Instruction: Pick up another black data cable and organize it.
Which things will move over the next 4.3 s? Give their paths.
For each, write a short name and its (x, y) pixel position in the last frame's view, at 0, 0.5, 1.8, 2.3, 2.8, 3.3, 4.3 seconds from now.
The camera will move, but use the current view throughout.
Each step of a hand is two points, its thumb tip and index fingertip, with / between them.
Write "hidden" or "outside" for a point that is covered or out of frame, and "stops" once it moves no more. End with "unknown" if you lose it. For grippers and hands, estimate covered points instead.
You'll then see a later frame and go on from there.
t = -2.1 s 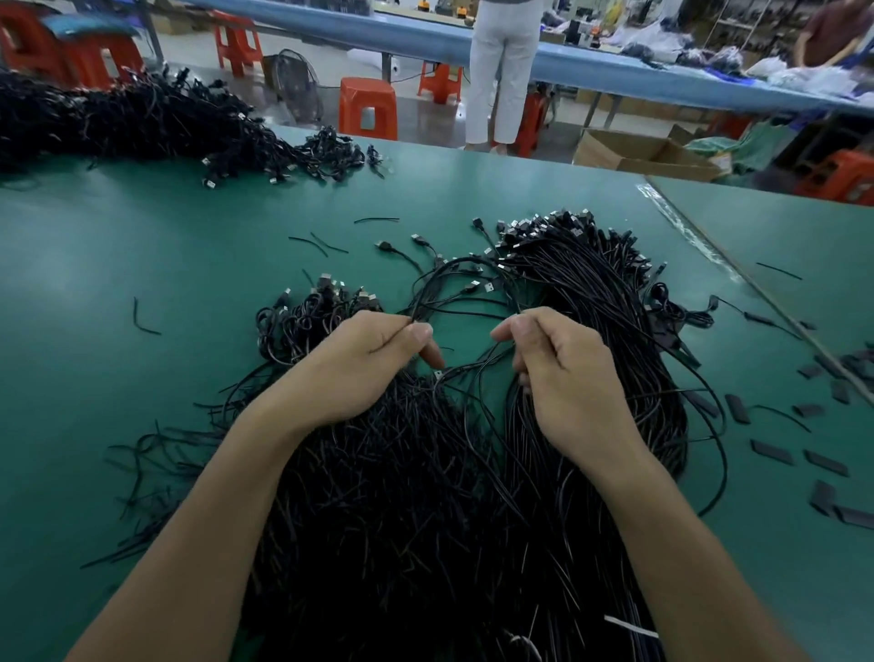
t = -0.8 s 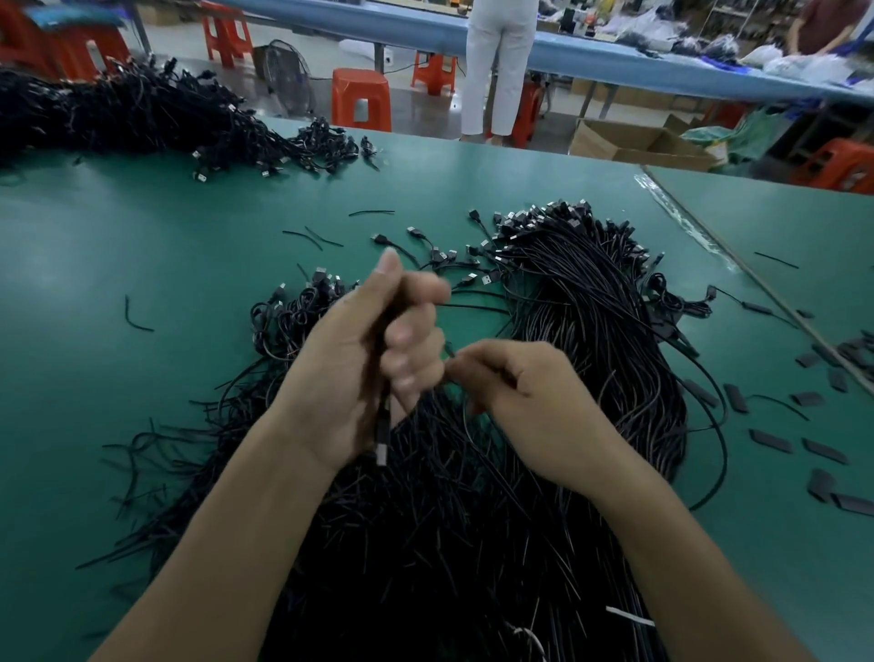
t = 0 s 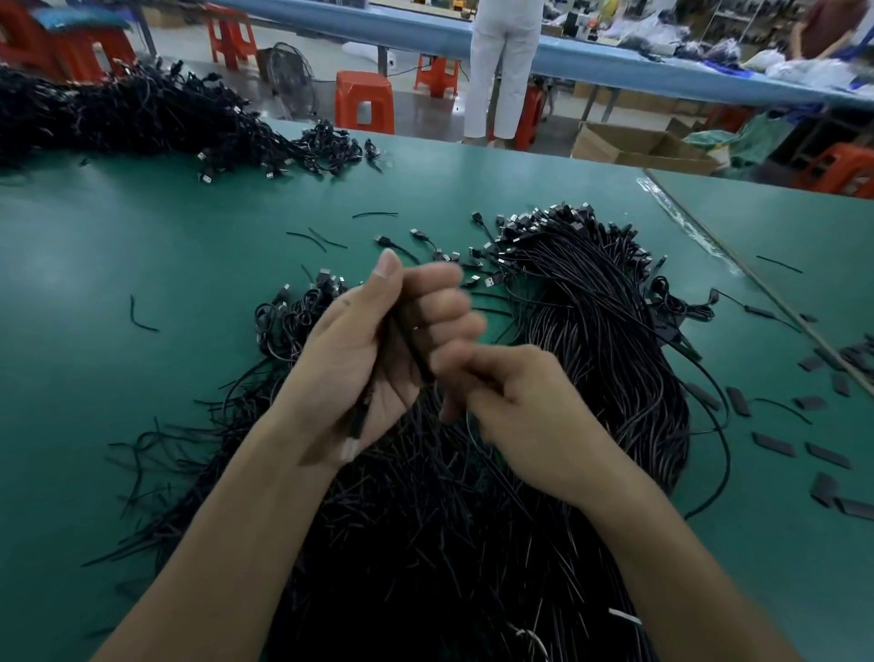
black USB data cable: (389, 348) (445, 386) (381, 310) (378, 313) (398, 320) (414, 327) (452, 384)
black twist tie: hidden hidden hidden hidden (487, 338) (402, 319) (434, 353)
left hand: (396, 257)/(462, 283) (472, 335)/(473, 405) (380, 266)/(374, 344) (371, 268)/(395, 346) (402, 278)/(403, 332) (399, 258)/(468, 286) (497, 381)/(456, 419)
right hand: (439, 367)/(428, 401) (464, 377)/(469, 390) (417, 423)/(439, 421) (432, 439)/(440, 454) (502, 343)/(493, 333) (431, 348)/(426, 337) (444, 363)/(445, 369)

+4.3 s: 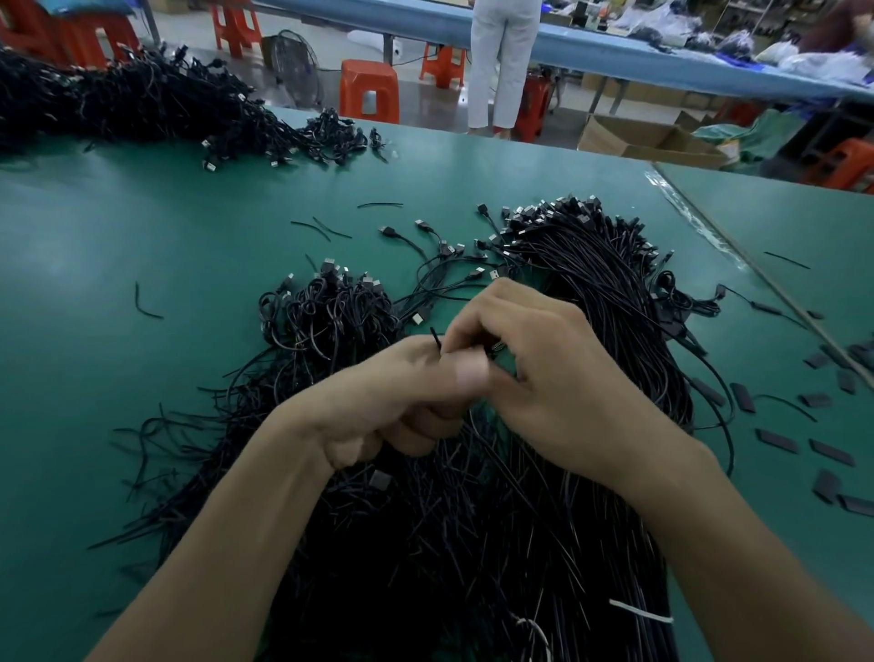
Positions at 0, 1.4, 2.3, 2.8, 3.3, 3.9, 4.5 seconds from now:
black USB data cable: (457, 375) (479, 289) (491, 301) (472, 336) (483, 314) (469, 309) (423, 276)
black twist tie: (440, 344) (479, 293) (490, 318) (470, 340) (486, 341) hidden hidden
left hand: (504, 372)/(461, 410) (482, 307)/(459, 286) (505, 339)/(475, 339) (459, 273)/(502, 299) (505, 351)/(471, 346) (488, 333)/(458, 298) (431, 314)/(408, 271)
right hand: (450, 354)/(450, 359) (481, 305)/(479, 313) (498, 307)/(493, 321) (466, 347)/(465, 362) (494, 317)/(486, 335) (465, 344)/(448, 345) (490, 355)/(480, 376)

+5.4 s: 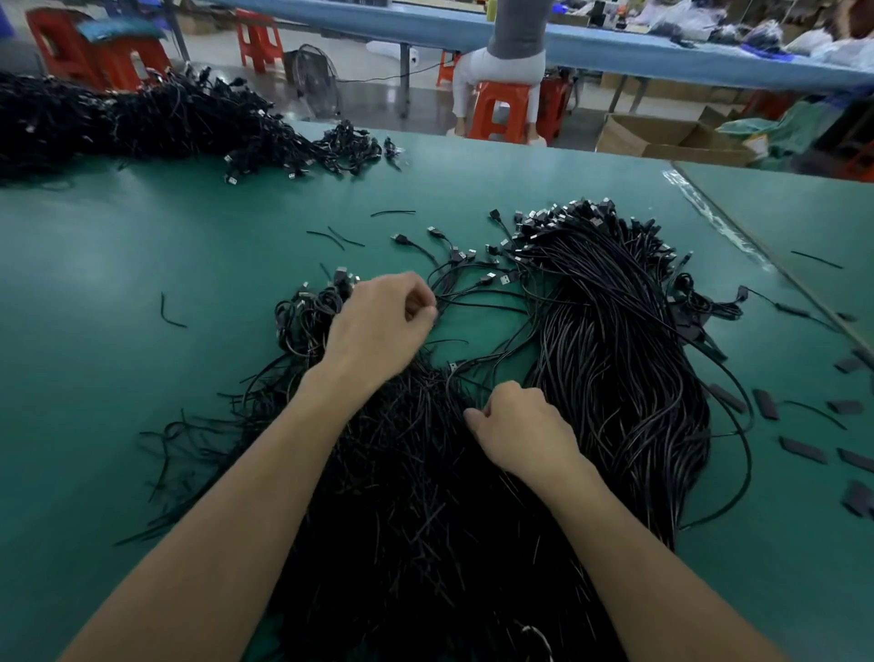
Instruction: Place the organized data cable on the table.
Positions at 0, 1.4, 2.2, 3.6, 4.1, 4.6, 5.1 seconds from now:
black USB data cable: (471, 375) (439, 308) (486, 322) (416, 317) (458, 369) (439, 373) (393, 318)
left hand: (430, 306)/(434, 307) (348, 221)/(390, 234) (486, 302)/(472, 347) (408, 257)/(422, 307) (467, 312)/(463, 393) (457, 339)/(386, 388) (384, 279)/(354, 332)
right hand: (469, 405)/(497, 427) (492, 310)/(550, 393) (485, 326)/(471, 325) (455, 333)/(445, 374) (447, 371)/(465, 384) (453, 359)/(482, 397) (490, 365)/(485, 355)

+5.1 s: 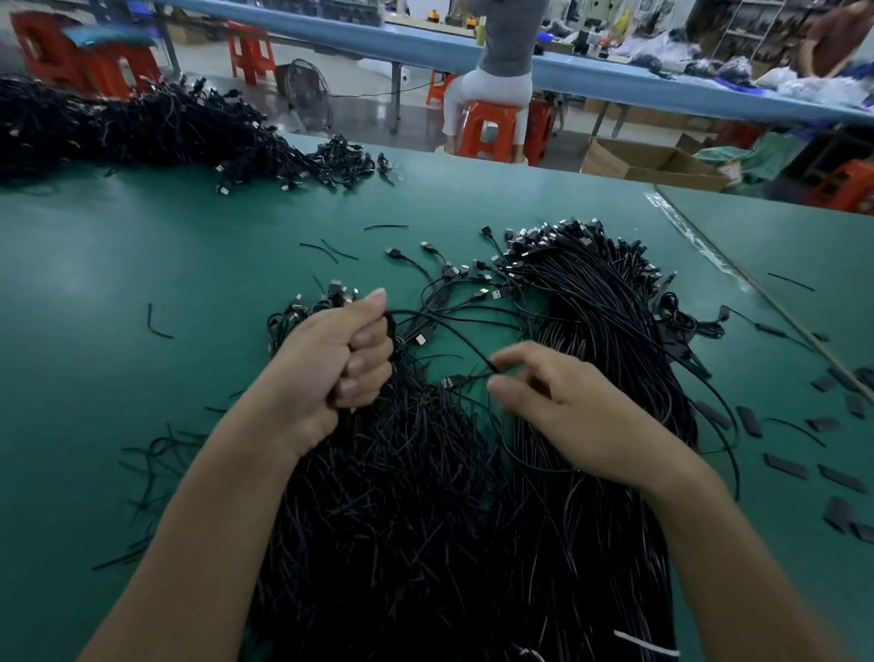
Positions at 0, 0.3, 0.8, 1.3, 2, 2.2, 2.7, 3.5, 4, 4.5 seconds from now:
black USB data cable: (393, 334) (405, 389) (424, 355) (450, 392) (458, 407) (455, 403) (457, 383) (377, 322) (438, 368) (420, 346)
black twist tie: hidden hidden hidden hidden hidden hidden hidden (448, 411) (420, 326) (436, 352)
left hand: (385, 295)/(355, 348) (452, 337)/(417, 416) (432, 304)/(466, 300) (481, 330)/(464, 430) (476, 349)/(466, 409) (474, 344)/(513, 387) (467, 314)/(470, 416) (361, 270)/(390, 351) (441, 308)/(471, 371) (403, 282)/(480, 294)
right hand: (489, 382)/(482, 372) (483, 323)/(467, 344) (433, 414)/(459, 455) (473, 376)/(483, 375) (480, 380)/(492, 378) (475, 373)/(488, 370) (471, 372)/(483, 350) (439, 412)/(448, 413) (451, 334)/(454, 325) (446, 356)/(434, 349)

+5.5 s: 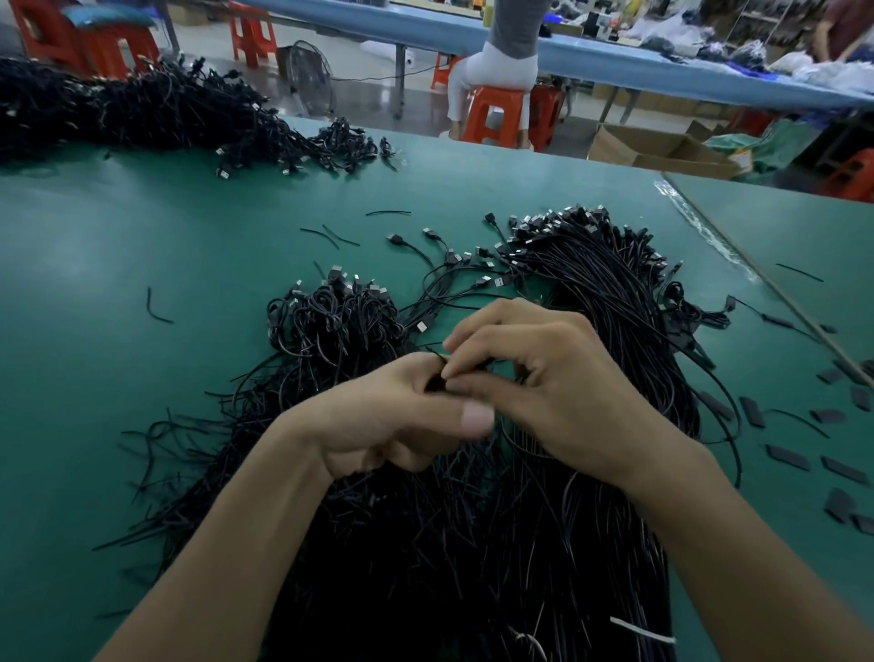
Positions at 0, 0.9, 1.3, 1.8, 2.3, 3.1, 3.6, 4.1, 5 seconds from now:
black USB data cable: (440, 382) (442, 407) (429, 434) (429, 429) (434, 404) (455, 336) (467, 319) (478, 306) (463, 323)
black twist tie: (442, 362) (464, 373) hidden hidden hidden hidden hidden hidden hidden
left hand: (500, 411)/(463, 403) (472, 398)/(477, 401) (463, 430)/(459, 426) (476, 419)/(468, 421) (469, 389)/(472, 391) (458, 302)/(492, 319) (461, 298)/(497, 316) (473, 299)/(501, 271) (446, 284)/(476, 309)
right hand: (454, 379)/(451, 379) (476, 371)/(472, 374) (473, 399)/(471, 408) (468, 394)/(447, 386) (470, 351)/(470, 356) (474, 321)/(475, 323) (474, 317)/(470, 332) (477, 311)/(467, 325) (485, 320)/(477, 319)

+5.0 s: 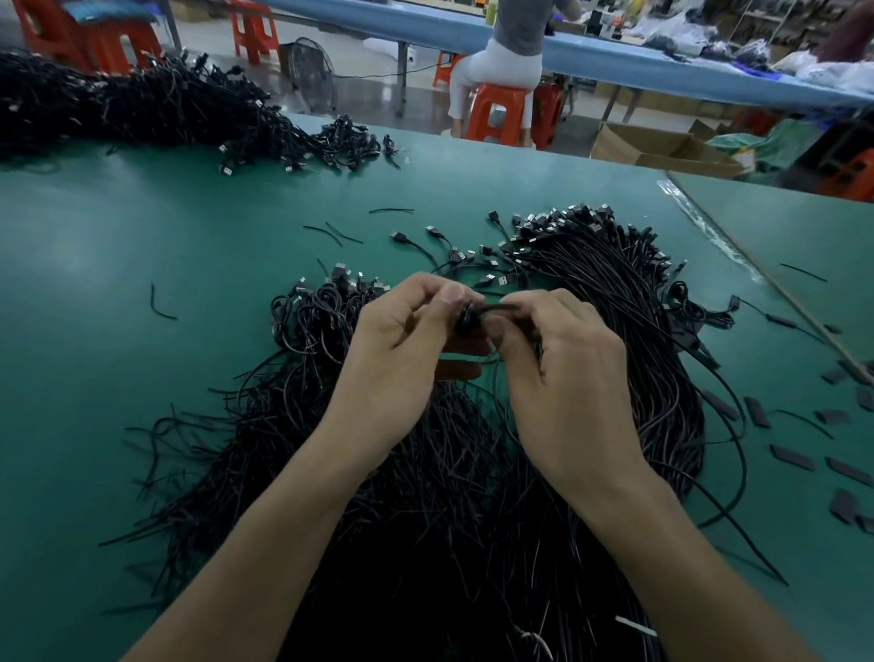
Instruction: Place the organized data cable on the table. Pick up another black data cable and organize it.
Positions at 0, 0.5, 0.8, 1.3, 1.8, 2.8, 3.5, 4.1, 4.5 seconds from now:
black USB data cable: (468, 321) (494, 328) (507, 328) (471, 336) (510, 318) (476, 344) (427, 331) (359, 295) hidden
black USB data cable: hidden hidden hidden hidden hidden hidden hidden (506, 415) (426, 364)
left hand: (452, 281)/(482, 307) (488, 332)/(501, 304) (490, 346)/(506, 361) (481, 294)/(471, 280) (511, 359)/(517, 358) (501, 362)/(505, 335) (454, 321)/(470, 311) (371, 299)/(347, 281) (455, 331)/(493, 291)
right hand: (491, 318)/(483, 317) (509, 306)/(498, 327) (511, 308)/(502, 323) (481, 343)/(466, 346) (524, 315)/(514, 329) (497, 347)/(483, 375) (520, 353)/(514, 375) (512, 416)/(520, 428) (441, 378)/(414, 378)

